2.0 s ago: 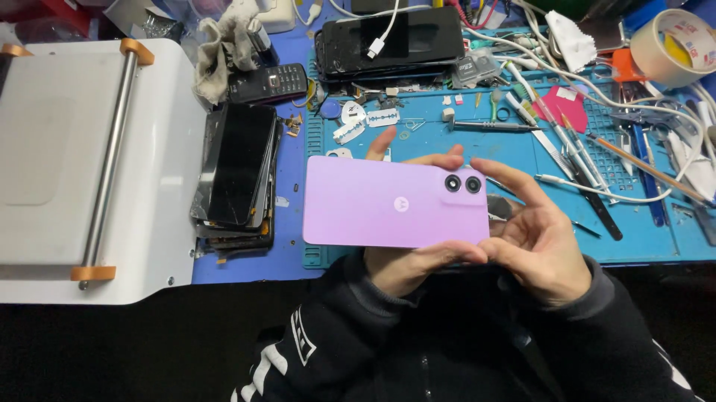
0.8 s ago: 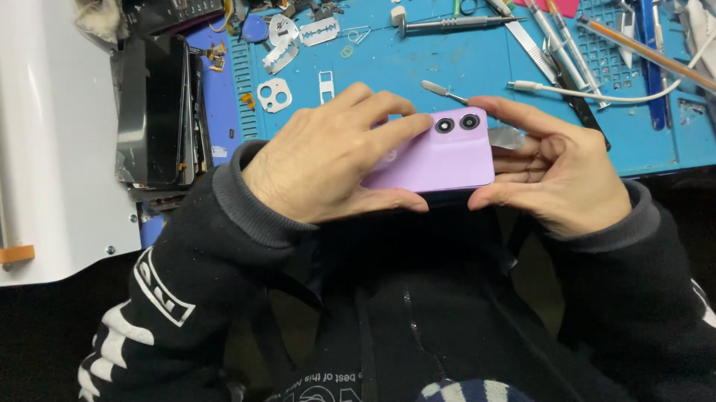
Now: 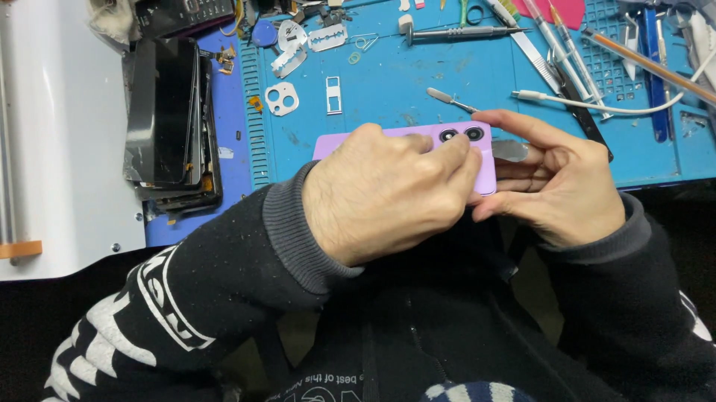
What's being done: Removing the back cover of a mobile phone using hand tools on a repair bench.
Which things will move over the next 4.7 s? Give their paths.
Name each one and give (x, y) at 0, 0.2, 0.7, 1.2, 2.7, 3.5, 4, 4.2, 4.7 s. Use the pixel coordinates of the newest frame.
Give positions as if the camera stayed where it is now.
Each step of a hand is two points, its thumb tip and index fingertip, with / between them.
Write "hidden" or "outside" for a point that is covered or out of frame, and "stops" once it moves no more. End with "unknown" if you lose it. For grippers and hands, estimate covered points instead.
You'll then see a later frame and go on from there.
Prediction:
lilac phone back cover: (401, 156) (401, 157) (396, 154) (410, 150) (367, 141) (365, 142) (366, 147) stops
lilac phone body: (401, 164) (402, 164) (399, 168) (406, 172) (370, 169) stops
double-ended metal spatula: (492, 118) (492, 118) (492, 118) (492, 118) (492, 118) (490, 122) (567, 157) (524, 158) (516, 164)
black plastic pry tool: hidden hidden hidden hidden (553, 66) (532, 104) (531, 122) stops
double-edge razor blade: (508, 150) (508, 151) (505, 152) (504, 154) (447, 136) stops
left hand: (449, 192)/(449, 157) (471, 201)/(445, 168) (455, 178)/(459, 123) (451, 163)/(443, 152) (397, 146)/(397, 145) (395, 149)/(399, 146) (392, 157)/(400, 149) (396, 159)/(400, 151) (399, 163)/(398, 158)
right hand: (477, 208)/(482, 116) (477, 207)/(482, 115) (475, 198)/(479, 119) (474, 197)/(467, 134) (549, 131)/(564, 82) (517, 149)/(507, 120) (593, 170)/(567, 169) (534, 171)/(544, 161) (484, 176)/(510, 163)

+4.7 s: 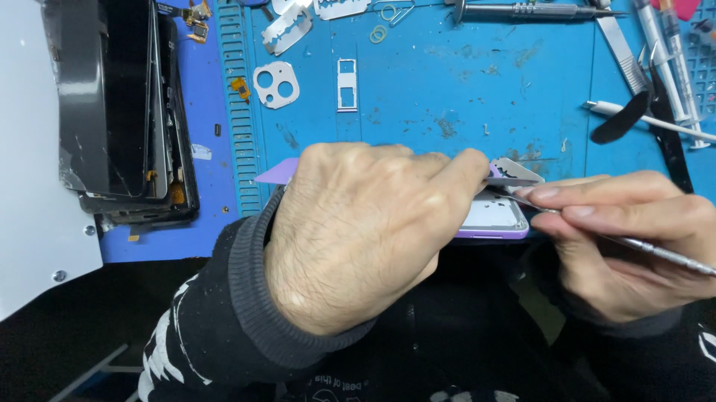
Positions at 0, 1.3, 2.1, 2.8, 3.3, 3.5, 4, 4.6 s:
lilac phone back cover: (396, 174) (396, 224) (395, 223) (391, 199) (401, 192) (401, 178) (403, 176) (407, 177)
double-ended metal spatula: (621, 240) (537, 317) (541, 318) (606, 289) (665, 275) (671, 280) stops
left hand: (439, 200)/(440, 196) (454, 255)/(452, 243) (463, 244)/(448, 242) (463, 219)/(458, 219) (488, 207)/(491, 190) (479, 187)/(454, 186) (477, 202)/(483, 185) (472, 198)/(482, 177)
right hand: (545, 203)/(592, 199) (491, 277)/(519, 283) (492, 266)/(520, 279) (547, 260)/(570, 246) (573, 213)/(628, 221) (572, 213)/(628, 223) (578, 216)/(630, 225) (585, 213)/(609, 214)

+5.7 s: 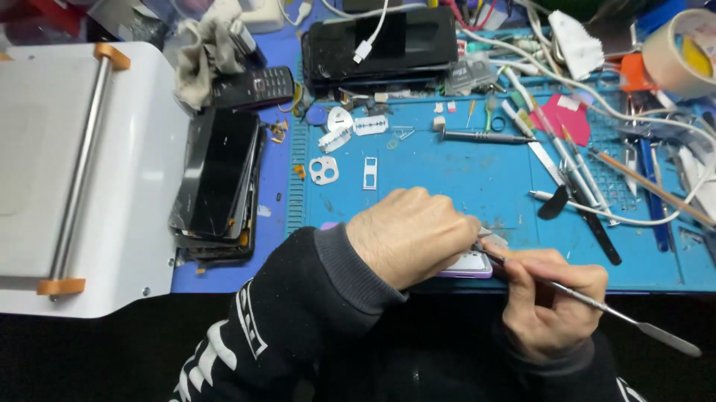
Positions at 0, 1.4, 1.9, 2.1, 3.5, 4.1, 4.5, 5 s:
lilac phone back cover: (408, 230) (403, 221) (403, 218) (402, 220) (396, 229) (400, 224) (398, 224) (393, 240)
double-ended metal spatula: (584, 298) (578, 288) (588, 296) (568, 296) (572, 313) (508, 293) (507, 291) (559, 292)
left hand: (457, 244)/(456, 236) (446, 235)/(453, 227) (445, 233)/(452, 225) (443, 236)/(450, 227) (444, 247)/(448, 235) (429, 233)/(431, 214) (442, 229)/(447, 196) (453, 249)/(447, 244)
right hand: (510, 260)/(546, 261) (509, 251)/(549, 250) (518, 251)/(554, 249) (498, 253)/(535, 252) (510, 259)/(533, 260) (480, 271)/(501, 270) (480, 269)/(501, 266) (487, 254)/(506, 249)

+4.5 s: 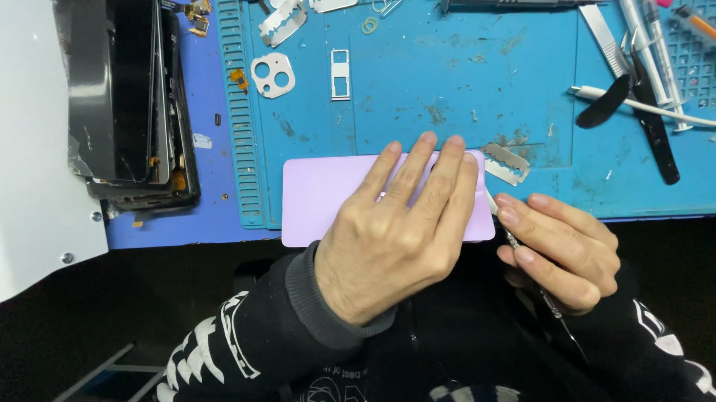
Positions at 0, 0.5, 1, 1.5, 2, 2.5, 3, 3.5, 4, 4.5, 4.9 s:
lilac phone back cover: (387, 199) (381, 212) (386, 211) (382, 212) (391, 208) (387, 214) (386, 219) (403, 178) (406, 174) (397, 174) (390, 181)
double-ended metal spatula: (534, 276) (608, 282) (598, 293) (613, 295) (550, 315) (535, 313) (539, 318) (624, 255) (620, 245) (638, 240) (612, 241)
left hand: (451, 203)/(461, 155) (464, 224)/(455, 216) (458, 231)/(453, 218) (448, 234)/(444, 222) (448, 213)/(449, 180) (449, 217)/(446, 176) (452, 216)/(445, 188) (465, 193)/(459, 181) (464, 188)/(454, 177) (459, 191)/(461, 181) (455, 199)/(456, 192)
right hand: (497, 242)/(529, 246) (509, 228)/(539, 225) (505, 229)/(537, 230) (519, 234)/(546, 230) (498, 244)/(511, 235) (481, 245)/(500, 241) (486, 257)/(502, 247) (547, 210)/(592, 209) (529, 200)/(567, 207) (551, 205)/(593, 206) (511, 205)/(548, 202)

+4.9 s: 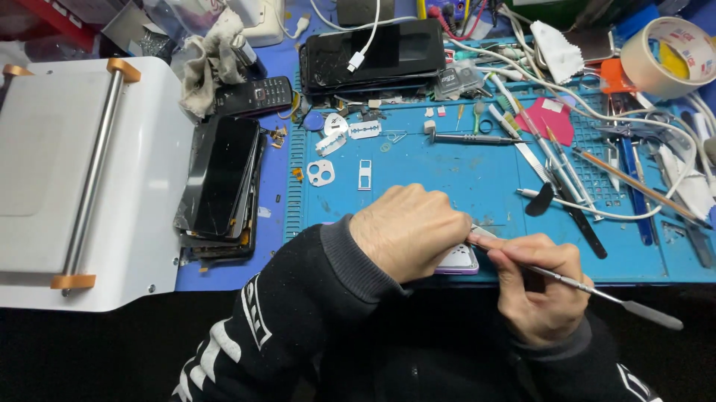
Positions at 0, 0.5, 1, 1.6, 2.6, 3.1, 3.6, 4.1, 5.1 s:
lilac phone back cover: (396, 226) (391, 231) (386, 234) (398, 240) (399, 250) (392, 249) (396, 243) stops
double-ended metal spatula: (571, 281) (557, 294) (576, 300) (547, 306) (509, 223) (495, 192) stops
black plastic pry tool: (540, 201) (540, 201) (540, 201) (540, 201) (540, 201) (528, 183) (487, 236) (484, 252) (480, 249)
left hand: (446, 242)/(446, 236) (443, 247)/(443, 239) (438, 244)/(433, 237) (440, 243)/(442, 206) (448, 255)/(452, 233) (439, 244)/(441, 230) (436, 252)/(446, 233) (439, 258)/(449, 247) (442, 264)/(448, 252)
right hand: (490, 250)/(517, 247) (488, 249)/(520, 250) (502, 257)/(528, 250) (493, 264)/(517, 264) (547, 225)/(552, 199) (531, 201)/(541, 170) (511, 249)/(503, 219) (512, 255)/(505, 257) (503, 262)/(497, 266)

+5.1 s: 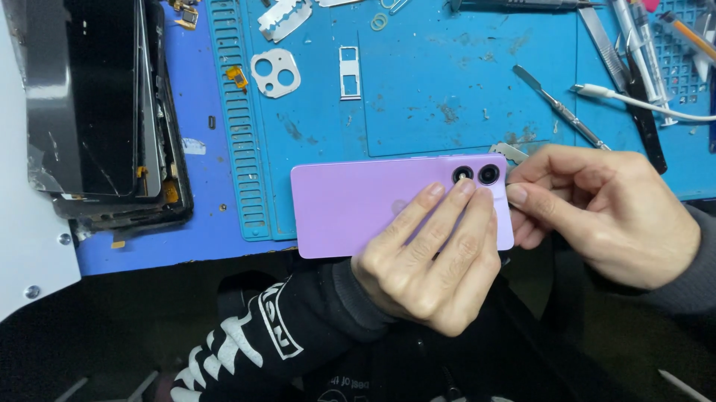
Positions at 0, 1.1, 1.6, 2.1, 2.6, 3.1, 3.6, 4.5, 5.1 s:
lilac phone back cover: (401, 205) (399, 209) (391, 208) (378, 194) (375, 176) (376, 178) (383, 183) (398, 144) (410, 142)
black plastic pry tool: (509, 192) (517, 164) (535, 174) (575, 127) (574, 114) (574, 120) (576, 132) (573, 150) (567, 153)
left hand: (472, 231)/(478, 211) (469, 232)/(475, 210) (474, 198)/(471, 174) (469, 192)/(462, 146) (478, 197)/(461, 196) (461, 183)/(456, 149) (443, 185)/(463, 130) (441, 150)/(433, 145) (443, 150)/(443, 133)
right hand: (520, 195)/(507, 197) (532, 159)/(521, 165) (548, 167)/(532, 152) (562, 134)/(568, 99) (551, 120)/(568, 89) (560, 116)/(569, 102) (564, 126)/(573, 105) (565, 137)/(580, 126) (557, 143)/(574, 124)

